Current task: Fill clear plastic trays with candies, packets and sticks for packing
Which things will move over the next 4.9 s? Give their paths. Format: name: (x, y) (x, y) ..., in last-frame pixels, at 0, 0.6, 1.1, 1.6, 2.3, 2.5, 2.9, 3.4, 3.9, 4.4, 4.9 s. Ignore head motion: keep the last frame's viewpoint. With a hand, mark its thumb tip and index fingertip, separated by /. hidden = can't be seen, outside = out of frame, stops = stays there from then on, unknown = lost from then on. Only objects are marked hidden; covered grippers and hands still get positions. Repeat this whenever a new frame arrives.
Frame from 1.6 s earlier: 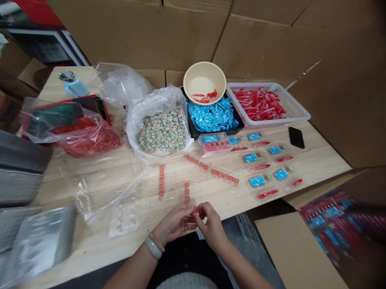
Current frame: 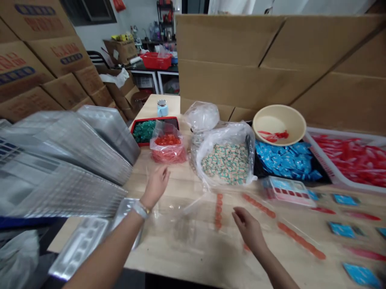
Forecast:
handful of red wrapped candies: hidden (168, 140) (172, 139) (178, 149) (218, 226) (224, 226) (212, 217) (214, 219) (228, 227) (268, 282) (255, 268)
left hand: (170, 172)/(172, 168) (169, 142)/(170, 142) (170, 135)/(171, 134) (176, 148)/(177, 148) (223, 222)/(222, 227) (227, 221)/(225, 222) (220, 218)/(216, 213) (222, 223)/(220, 220) (237, 232)/(235, 225) (277, 280)/(280, 287) (267, 267)/(264, 272)
right hand: (233, 214)/(232, 212) (171, 139)/(170, 142) (180, 137)/(177, 137) (184, 144)/(184, 145) (221, 229)/(224, 229) (228, 230)/(225, 224) (225, 226)/(218, 220) (225, 229)/(226, 230) outside (276, 276)/(277, 287) (263, 270)/(259, 267)

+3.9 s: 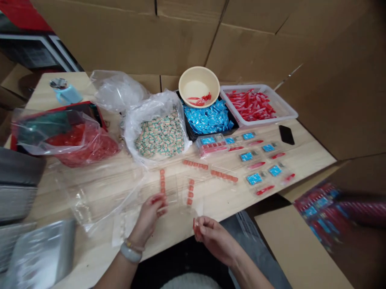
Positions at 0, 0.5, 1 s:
handful of red wrapped candies: (159, 202) (194, 227) (186, 223)
left hand: (167, 203)/(166, 197) (198, 222)/(201, 226) (193, 217)/(193, 221)
right hand: (200, 228)/(202, 231) (200, 219)/(202, 225) (193, 220)/(190, 219)

